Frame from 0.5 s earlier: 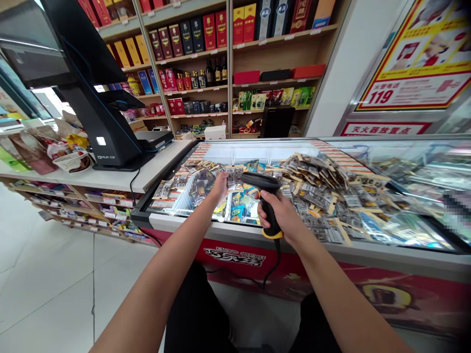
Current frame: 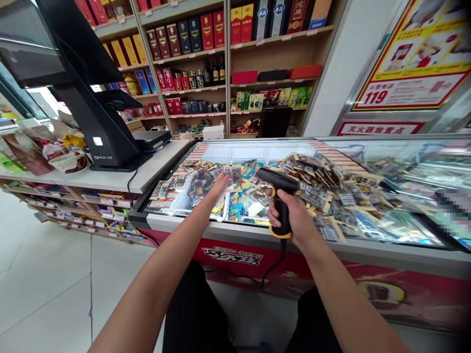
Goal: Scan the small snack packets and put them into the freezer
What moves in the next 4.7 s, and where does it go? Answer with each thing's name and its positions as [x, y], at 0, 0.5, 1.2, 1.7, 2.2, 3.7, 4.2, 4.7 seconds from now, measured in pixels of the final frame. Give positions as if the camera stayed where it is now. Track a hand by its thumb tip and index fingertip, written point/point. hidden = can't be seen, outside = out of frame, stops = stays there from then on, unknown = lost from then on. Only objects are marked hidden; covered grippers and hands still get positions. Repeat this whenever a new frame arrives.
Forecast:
black and yellow barcode scanner: [280, 194] [348, 197] [332, 204] [275, 207] [271, 203] [289, 202] [288, 202] [282, 201]
small brown snack packet: [233, 176] [267, 167] hidden hidden hidden hidden hidden hidden
small brown snack packet: hidden hidden hidden [213, 170] [224, 165] [256, 161] [263, 168] hidden
left hand: [233, 175]/[233, 173] [266, 163]/[264, 163] [252, 175]/[249, 164] [213, 172]/[212, 165] [219, 158]/[219, 157] [253, 158]/[246, 155] [261, 164]/[258, 165] [211, 173]/[207, 166]
right hand: [275, 189]/[271, 196] [349, 189]/[334, 196] [328, 197]/[315, 202] [273, 201]/[265, 206] [268, 199]/[262, 204] [291, 197]/[279, 203] [291, 196]/[277, 202] [280, 197]/[271, 202]

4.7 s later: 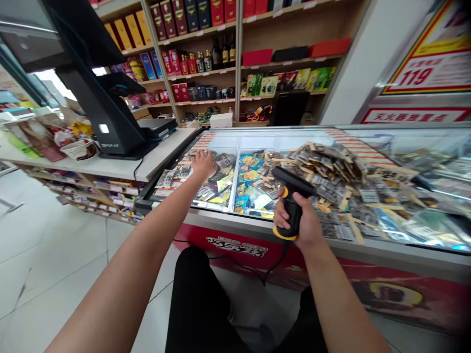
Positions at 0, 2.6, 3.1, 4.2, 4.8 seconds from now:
black and yellow barcode scanner: [292, 196] [280, 195] [261, 182] [314, 190] [310, 191]
small brown snack packet: hidden hidden [233, 162] [262, 164] hidden
right hand: [290, 192]/[280, 197] [277, 191]/[270, 198] [258, 175]/[256, 184] [322, 187]/[302, 193] [316, 186]/[299, 193]

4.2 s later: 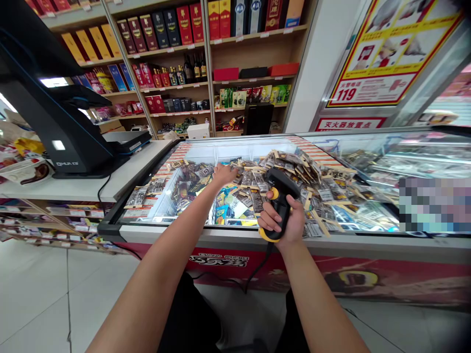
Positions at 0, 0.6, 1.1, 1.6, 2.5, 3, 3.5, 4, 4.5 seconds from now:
black and yellow barcode scanner: [280, 196] [277, 197] [270, 197] [253, 203] [272, 197] [270, 196] [265, 197] [265, 198] [254, 202]
small brown snack packet: hidden [179, 168] [220, 160] [214, 169] hidden hidden hidden hidden hidden
small brown snack packet: hidden hidden hidden hidden hidden [136, 197] [140, 199] [140, 196] [204, 161]
left hand: [237, 171]/[233, 172] [183, 170]/[180, 165] [210, 157]/[213, 167] [208, 164]/[214, 170] unknown
right hand: [285, 193]/[271, 199] [281, 192]/[269, 200] [272, 194]/[261, 199] [249, 196]/[245, 204] [273, 190]/[265, 196] [270, 190]/[263, 196] [265, 192]/[258, 199] [266, 192]/[258, 199] [252, 198]/[247, 204]

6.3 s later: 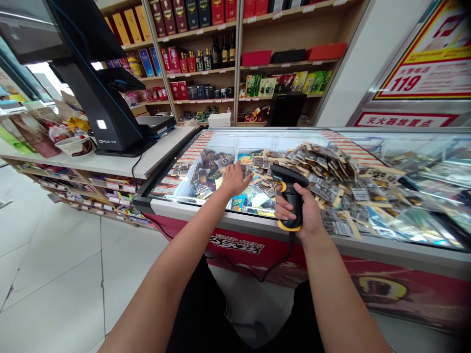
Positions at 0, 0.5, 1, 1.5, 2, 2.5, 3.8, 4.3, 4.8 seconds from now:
black and yellow barcode scanner: [291, 192] [281, 193] [279, 193] [278, 195] [276, 195] [285, 193] [238, 186] [240, 194] [240, 194]
small brown snack packet: [180, 170] [185, 166] [189, 163] [237, 161] [240, 164] [234, 165] hidden hidden hidden
left hand: [251, 174]/[240, 160] [200, 165]/[189, 156] [193, 167]/[191, 162] [235, 161]/[235, 155] [237, 165]/[233, 159] [236, 166]/[231, 158] [209, 161]/[214, 166] [220, 170]/[211, 152] [223, 192]/[220, 186]
right hand: [290, 184]/[280, 191] [281, 182]/[274, 192] [278, 183]/[271, 193] [275, 186]/[269, 194] [273, 186]/[268, 196] [284, 185]/[274, 193] [235, 199]/[242, 187] [260, 189]/[272, 164] [280, 191]/[278, 181]

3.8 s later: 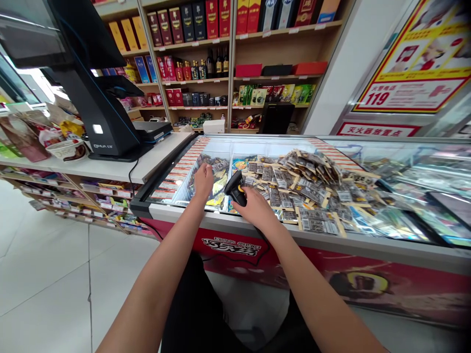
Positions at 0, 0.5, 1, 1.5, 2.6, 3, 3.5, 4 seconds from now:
black and yellow barcode scanner: [235, 189] [238, 197] [238, 197] [238, 193] [199, 178] [199, 178] [207, 185] [207, 187]
small brown snack packet: hidden hidden hidden hidden [260, 169] [255, 170] [249, 165] [251, 165]
left hand: [208, 166]/[212, 170] [219, 174]/[209, 157] [222, 195]/[219, 190] [246, 200]/[231, 204] [195, 176]/[204, 180] [196, 180]/[205, 182] [198, 184]/[212, 191] [199, 184]/[213, 194]
right hand: [233, 202]/[239, 190] [257, 192]/[267, 168] [275, 193]/[273, 184] [308, 196]/[307, 198] [239, 194]/[249, 175] [250, 180]/[252, 169] [252, 159]/[255, 161] [255, 160]/[258, 163]

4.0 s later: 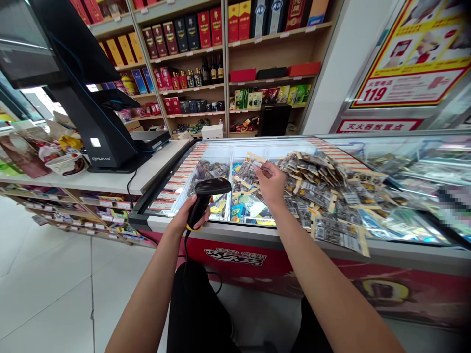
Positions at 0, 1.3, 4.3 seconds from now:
black and yellow barcode scanner: [205, 197] [142, 194] [152, 192]
small brown snack packet: [250, 171] [189, 192] hidden
left hand: [196, 194]/[212, 203] [133, 190]/[153, 190] [147, 189]/[162, 196]
right hand: [254, 166]/[257, 168] [198, 191]/[198, 177] unknown

